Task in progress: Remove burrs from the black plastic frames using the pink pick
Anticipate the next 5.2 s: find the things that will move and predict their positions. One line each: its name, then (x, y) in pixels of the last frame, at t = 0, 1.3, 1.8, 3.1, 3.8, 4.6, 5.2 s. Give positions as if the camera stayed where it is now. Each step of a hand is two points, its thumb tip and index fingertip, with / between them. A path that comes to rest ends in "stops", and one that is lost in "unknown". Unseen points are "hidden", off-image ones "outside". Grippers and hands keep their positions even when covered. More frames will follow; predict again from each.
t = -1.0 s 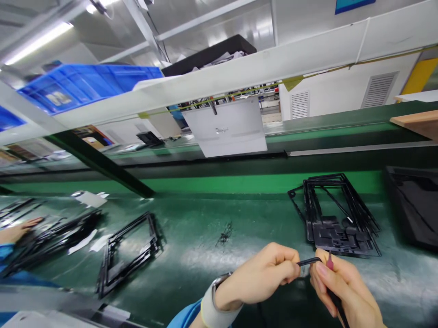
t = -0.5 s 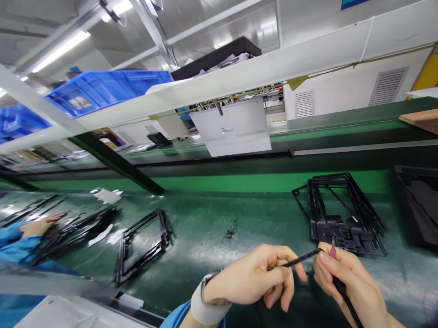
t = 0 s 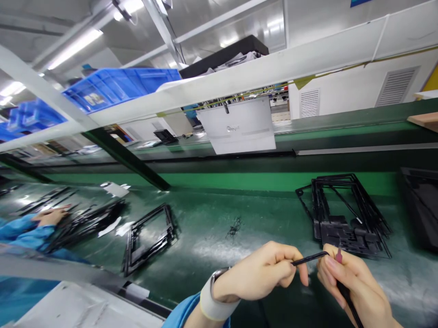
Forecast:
pink pick: (339, 258) (329, 246) (331, 243) hidden (269, 279) (266, 279) (263, 285)
black plastic frame: (313, 296) (307, 295) (311, 295) (275, 293) (286, 286) stops
left hand: (294, 276)/(304, 288) (291, 270)/(304, 282) (286, 277)/(316, 275) (243, 275)/(256, 265) (243, 287)/(254, 264) stops
right hand: (326, 256)/(334, 290) (318, 241)/(326, 274) (318, 241)/(328, 274) unknown

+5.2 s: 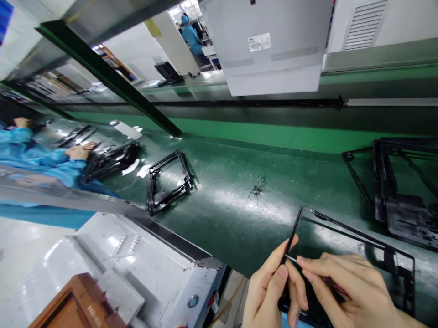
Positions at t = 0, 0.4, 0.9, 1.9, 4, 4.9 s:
pink pick: (322, 278) (327, 280) (325, 230) (344, 230) (431, 266) (401, 287)
black plastic frame: (349, 282) (353, 285) (331, 295) (357, 319) outside outside
left hand: (283, 265)/(294, 238) (283, 262)/(297, 246) (296, 248)/(282, 273) (298, 247)/(299, 259) unknown
right hand: (314, 269)/(302, 267) (318, 273)/(306, 269) (331, 232)/(321, 230) (341, 228)/(336, 247) (428, 268)/(391, 266) (390, 288)/(376, 279)

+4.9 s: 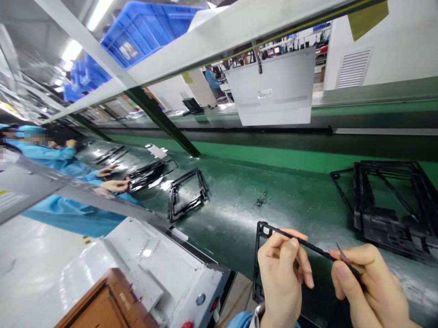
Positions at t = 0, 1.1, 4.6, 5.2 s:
pink pick: (346, 260) (337, 233) hidden hidden
black plastic frame: (308, 290) (301, 291) (310, 287) (321, 284)
left hand: (293, 233)/(300, 243) (296, 232)/(301, 224) (265, 260)/(261, 232) (285, 260)/(275, 282)
right hand: (337, 259)/(334, 258) (334, 235)/(330, 241) (324, 263)/(322, 272) (338, 264)/(338, 259)

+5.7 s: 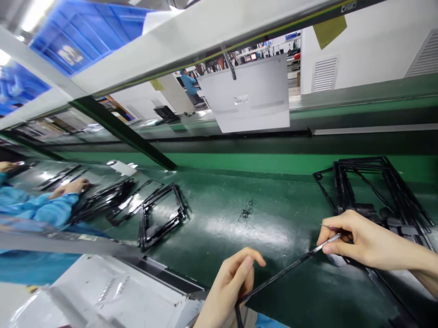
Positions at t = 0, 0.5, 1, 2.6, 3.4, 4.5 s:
black plastic frame: (318, 296) (324, 303) (339, 307) (350, 307) (300, 295) (291, 290)
left hand: (253, 253)/(260, 266) (235, 278)/(254, 281) (285, 251)/(283, 254) (306, 285)/(306, 296) (253, 249)/(263, 240) (246, 244)/(254, 233)
right hand: (319, 250)/(325, 254) (320, 260)/(328, 262) (330, 283)/(337, 282) (325, 267)/(324, 264) (330, 257)/(329, 258) (347, 259)/(331, 261)

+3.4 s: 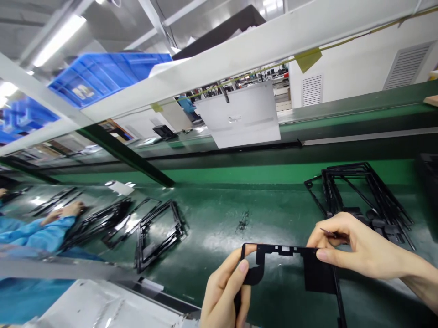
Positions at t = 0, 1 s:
black plastic frame: (289, 296) (281, 293)
left hand: (244, 256)/(257, 248) (240, 253)/(249, 243)
right hand: (312, 257)/(315, 260) (325, 257)/(314, 260)

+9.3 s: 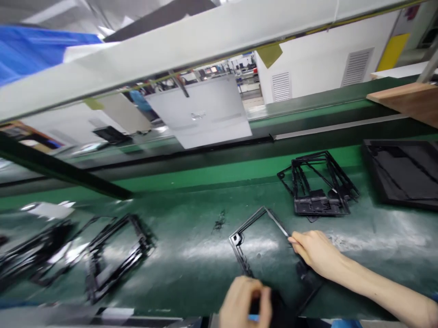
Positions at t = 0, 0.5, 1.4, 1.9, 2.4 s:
pink pick: hidden (306, 236) (318, 220) (324, 211) (324, 218)
black plastic frame: (274, 262) (272, 265) (176, 208) (171, 214) (171, 214)
black plastic frame: (317, 186) (317, 186) (317, 186) (317, 186) (312, 194)
right hand: (292, 240)/(299, 254) (298, 238)/(305, 241) (296, 248)/(306, 260) (321, 214)/(319, 210) (316, 221)/(319, 221)

